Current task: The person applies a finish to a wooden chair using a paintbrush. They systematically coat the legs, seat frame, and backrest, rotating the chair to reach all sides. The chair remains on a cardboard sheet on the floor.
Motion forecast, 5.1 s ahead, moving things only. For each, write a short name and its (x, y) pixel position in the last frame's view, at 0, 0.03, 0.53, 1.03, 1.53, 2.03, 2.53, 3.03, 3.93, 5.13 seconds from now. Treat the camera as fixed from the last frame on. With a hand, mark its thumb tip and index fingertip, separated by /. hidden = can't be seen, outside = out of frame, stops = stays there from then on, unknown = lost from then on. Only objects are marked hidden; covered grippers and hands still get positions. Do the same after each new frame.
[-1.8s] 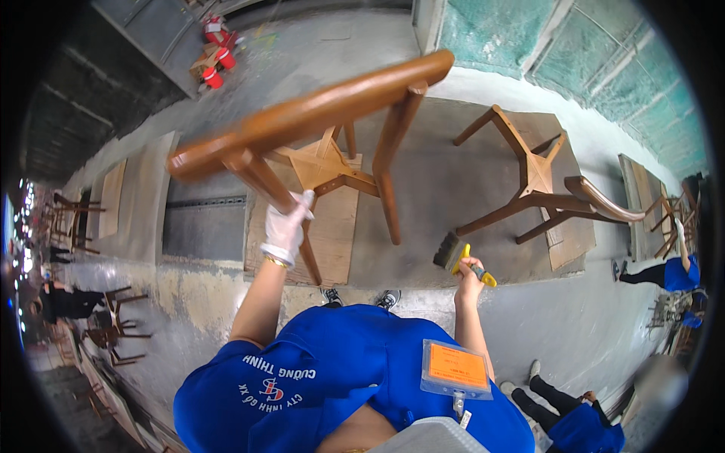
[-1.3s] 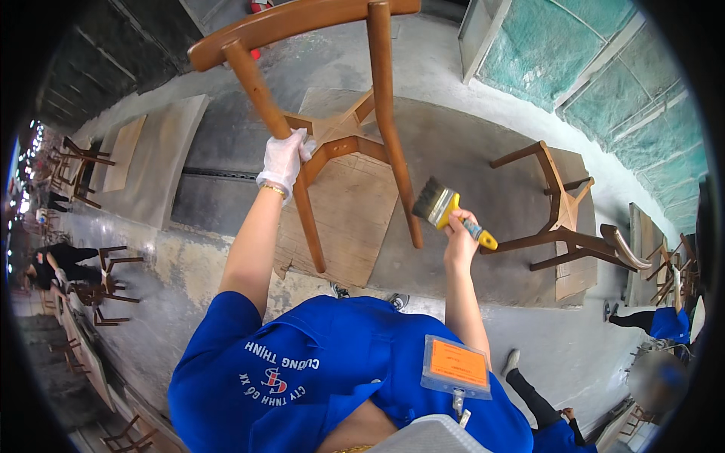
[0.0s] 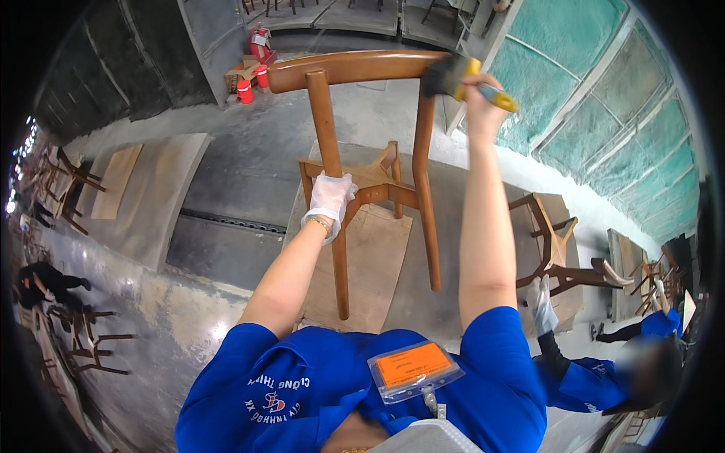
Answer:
wooden chair frame: (370, 180) (370, 180) (372, 175) (379, 175) (383, 177) (384, 173) (384, 177) (386, 179) (403, 179) (411, 181)
yellow-handled paintbrush: (467, 80) (473, 84) (460, 72) (405, 67) (341, 86) (361, 91) (446, 78) (459, 107) (474, 290) (475, 267)
left hand: (350, 172)/(345, 175) (350, 173)/(345, 176) (357, 171)/(352, 172) (368, 179)/(364, 179) (372, 175)/(370, 176) (372, 182)/(359, 175) (368, 191)/(357, 184) (364, 193)/(355, 186) (371, 169)/(364, 165) (385, 122)/(375, 116)
right hand: (431, 79)/(430, 77) (446, 80)/(444, 76) (444, 72)/(440, 62) (409, 73)/(411, 67) (353, 111)/(346, 110) (366, 119)/(361, 116) (450, 101)/(447, 99) (462, 121)/(462, 120) (471, 277)/(475, 279) (481, 252)/(479, 256)

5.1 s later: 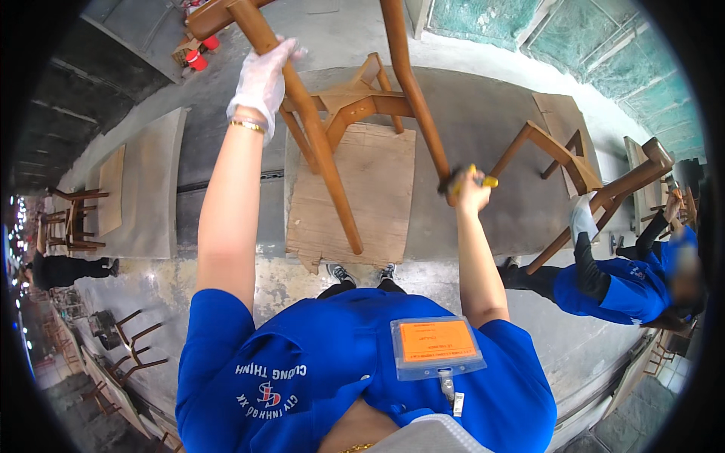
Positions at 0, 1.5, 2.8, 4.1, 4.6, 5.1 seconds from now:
wooden chair frame: (349, 100) (360, 98) (376, 123) (393, 180) (390, 149) (400, 161)
yellow-handled paintbrush: (464, 183) (367, 149) (433, 261) (493, 301) (486, 303) (485, 293)
left hand: (293, 45)/(286, 42) (340, 93)/(337, 102) (352, 113)/(352, 117) (443, 145)/(435, 147) (472, 114)/(457, 104) (321, 190)/(306, 179)
right hand: (468, 166)/(468, 169) (365, 162)/(375, 166) (438, 253)/(437, 254) (493, 301)/(500, 305) (485, 302)/(491, 304) (484, 294)/(491, 296)

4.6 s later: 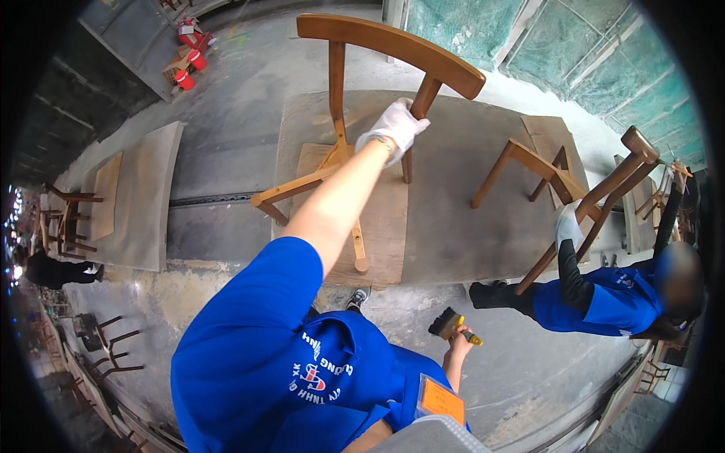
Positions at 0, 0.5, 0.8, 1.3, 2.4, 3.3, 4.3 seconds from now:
wooden chair frame: (338, 161) (340, 171) (332, 172) (343, 196) (362, 179) stops
yellow-handled paintbrush: (454, 327) (451, 317) (442, 320) (428, 319) (391, 75) (274, 78) (429, 177)
left hand: (426, 121)/(413, 112) (275, 203)/(263, 193) (281, 204)/(272, 198) (312, 240)/(301, 236) (253, 301)/(253, 296) (247, 311)/(247, 310) (231, 275)/(231, 277)
right hand: (453, 327)/(459, 329) (451, 318)/(459, 320) (440, 322)/(448, 324) (427, 319)/(433, 323) (390, 83)/(383, 83) (286, 85)/(281, 72) (446, 160)/(452, 166)

